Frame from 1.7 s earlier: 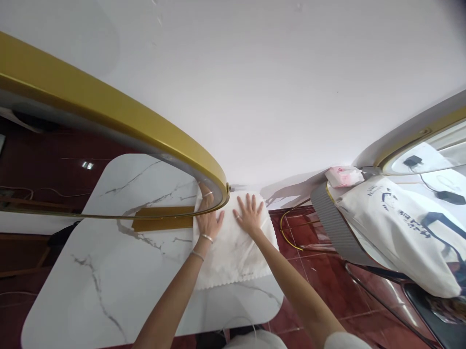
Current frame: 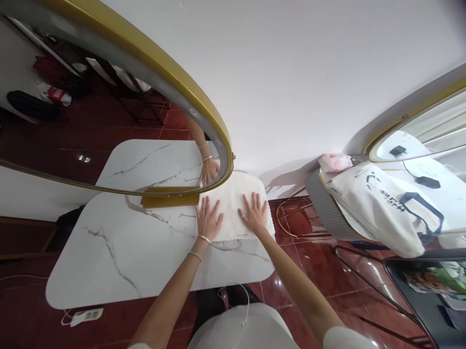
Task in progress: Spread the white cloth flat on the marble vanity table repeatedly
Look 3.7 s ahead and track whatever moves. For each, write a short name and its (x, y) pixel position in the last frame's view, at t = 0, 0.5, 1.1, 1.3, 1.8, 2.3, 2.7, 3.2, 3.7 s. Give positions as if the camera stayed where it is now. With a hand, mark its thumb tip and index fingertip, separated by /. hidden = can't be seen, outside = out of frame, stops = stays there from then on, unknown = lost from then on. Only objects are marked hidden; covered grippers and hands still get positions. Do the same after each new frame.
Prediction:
white cloth with zigzag edges: (234, 209) (227, 244) (209, 250) (174, 255) (180, 251) (122, 259) (113, 262) (125, 229) (109, 268)
left hand: (221, 213)/(219, 200) (209, 252)/(208, 238) (196, 218)/(192, 204) (165, 223)/(161, 208) (200, 222)/(203, 207) (147, 226)/(153, 211) (117, 231)/(118, 217) (127, 201)/(127, 191) (100, 282)/(87, 265)
right hand: (240, 210)/(244, 195) (230, 259)/(230, 240) (190, 298)/(189, 260) (150, 306)/(152, 266) (158, 297)/(161, 262) (82, 317)/(82, 287) (130, 239)/(130, 224) (130, 201)/(143, 190) (125, 239)/(127, 221)

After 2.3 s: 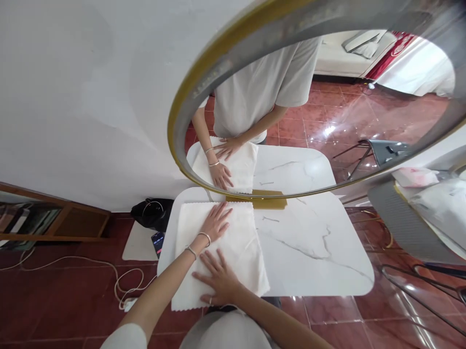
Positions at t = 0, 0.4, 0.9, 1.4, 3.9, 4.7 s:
white cloth with zigzag edges: (217, 252) (207, 254) (205, 224) (206, 259) hidden (366, 133)
left hand: (228, 222)/(233, 209) (201, 224)/(201, 211) (205, 196)/(203, 187) (195, 272)/(186, 254) unknown
right hand: (200, 304)/(191, 275) (218, 234)/(217, 219) (208, 197)/(215, 188) (211, 233)/(213, 216) outside/(416, 147) (390, 53)/outside

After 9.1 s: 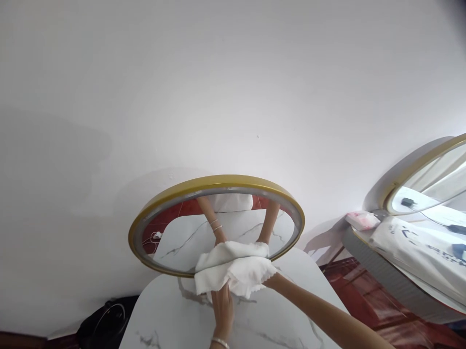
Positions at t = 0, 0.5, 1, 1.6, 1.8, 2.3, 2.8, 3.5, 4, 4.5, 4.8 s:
white cloth with zigzag edges: (235, 274) (271, 218) (251, 275) (255, 293) (257, 297) outside outside outside outside outside outside
left hand: (225, 286)/(229, 275) (251, 224)/(253, 209) unknown

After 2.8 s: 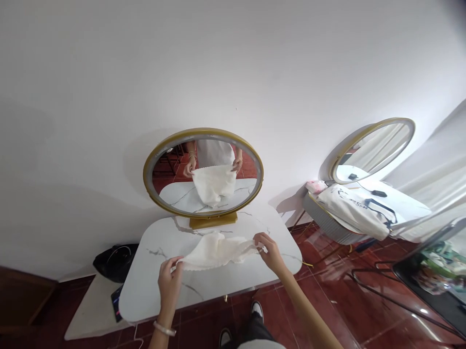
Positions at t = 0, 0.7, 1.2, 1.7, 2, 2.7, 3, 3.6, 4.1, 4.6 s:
white cloth with zigzag edges: (217, 252) (225, 251) (236, 246) (264, 209) (277, 237) (269, 249) (267, 249) (261, 239) (265, 245) (258, 228)
left hand: (181, 261)/(182, 259) (192, 267)/(196, 270) (202, 249)/(198, 254) (219, 206)/(215, 208) (227, 242)/(226, 251) (239, 222)/(241, 223) (243, 236)/(240, 226) (246, 216)/(239, 211) (251, 222)/(244, 214) (251, 211)/(248, 205)
right hand: (260, 247)/(255, 247) (255, 256)/(255, 257) (268, 231)/(268, 231) (315, 196)/(312, 193) (328, 227)/(319, 221) (281, 212)/(283, 212) (273, 230)/(274, 218) (255, 219)/(256, 209) (260, 226)/(260, 215) (253, 208)/(252, 202)

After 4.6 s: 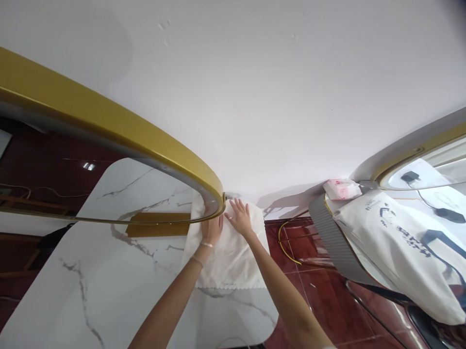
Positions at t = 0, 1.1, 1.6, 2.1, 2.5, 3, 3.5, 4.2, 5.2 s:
white cloth with zigzag edges: (227, 247) (231, 291) (227, 291) (222, 287) (157, 289) (180, 290) (110, 303) (100, 276) (107, 262)
left hand: (223, 220)/(220, 209) (224, 296)/(220, 275) (189, 243)/(195, 240) (208, 250)/(201, 233) (153, 253)/(146, 236) (176, 268)/(173, 249) (99, 299)/(101, 277) (110, 238)/(109, 224) (104, 234)/(113, 223)
right hand: (228, 214)/(231, 202) (240, 286)/(246, 262) (238, 283)/(243, 262) (224, 293)/(223, 274) (144, 324)/(145, 293) (192, 251)/(201, 236) (128, 260)/(133, 242) (120, 240)/(130, 222) (117, 231)/(126, 216)

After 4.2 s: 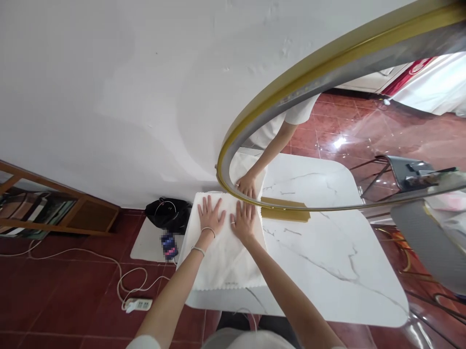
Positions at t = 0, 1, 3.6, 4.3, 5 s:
white cloth with zigzag edges: (224, 242) (223, 231) (450, 264) (400, 147) (385, 161)
right hand: (232, 215)/(239, 201) (226, 206)/(229, 194) (393, 248)/(368, 205) (380, 75)/outside outside

